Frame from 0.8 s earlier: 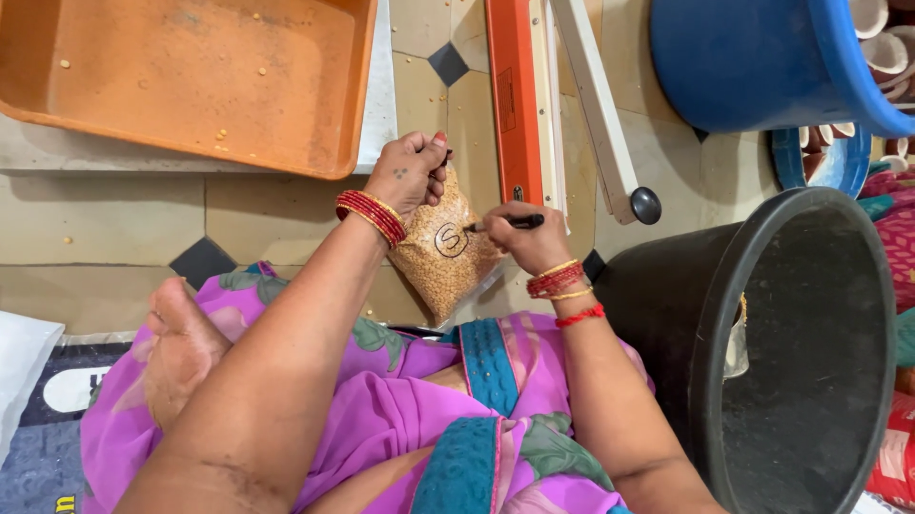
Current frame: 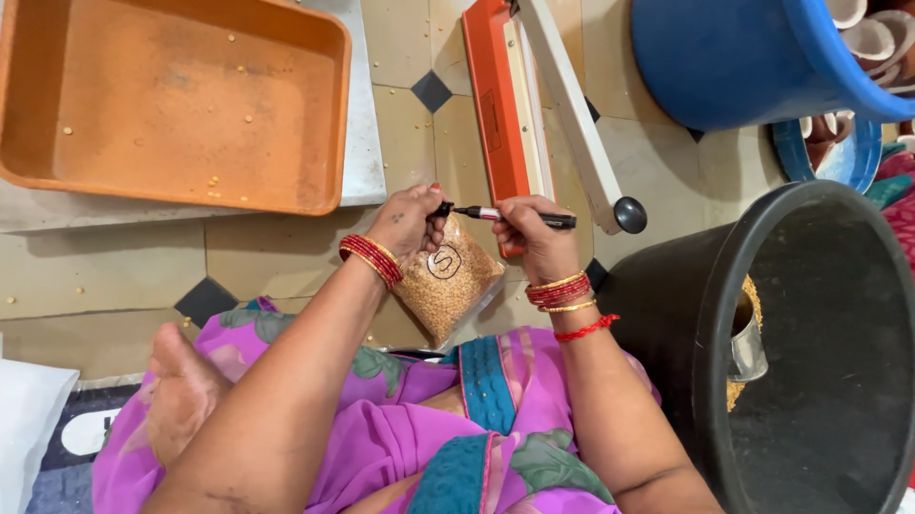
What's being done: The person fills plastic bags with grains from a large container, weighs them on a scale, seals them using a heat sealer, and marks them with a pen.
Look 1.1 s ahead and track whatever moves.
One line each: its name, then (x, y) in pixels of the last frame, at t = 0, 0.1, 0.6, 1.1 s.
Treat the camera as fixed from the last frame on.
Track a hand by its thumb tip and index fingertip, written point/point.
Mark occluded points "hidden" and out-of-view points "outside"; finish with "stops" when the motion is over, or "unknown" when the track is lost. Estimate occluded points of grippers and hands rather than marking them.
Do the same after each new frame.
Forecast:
black marker pen: (518, 217) (509, 216) (489, 189) (479, 173)
black marker cap: (442, 210) (445, 210) (438, 189) (424, 179)
left hand: (438, 195)/(444, 206) (441, 196)/(445, 206) (440, 171)/(444, 184) (422, 156)/(423, 178)
right hand: (514, 204)/(504, 208) (503, 204)/(493, 207) (472, 215)/(471, 186) (433, 231)/(456, 240)

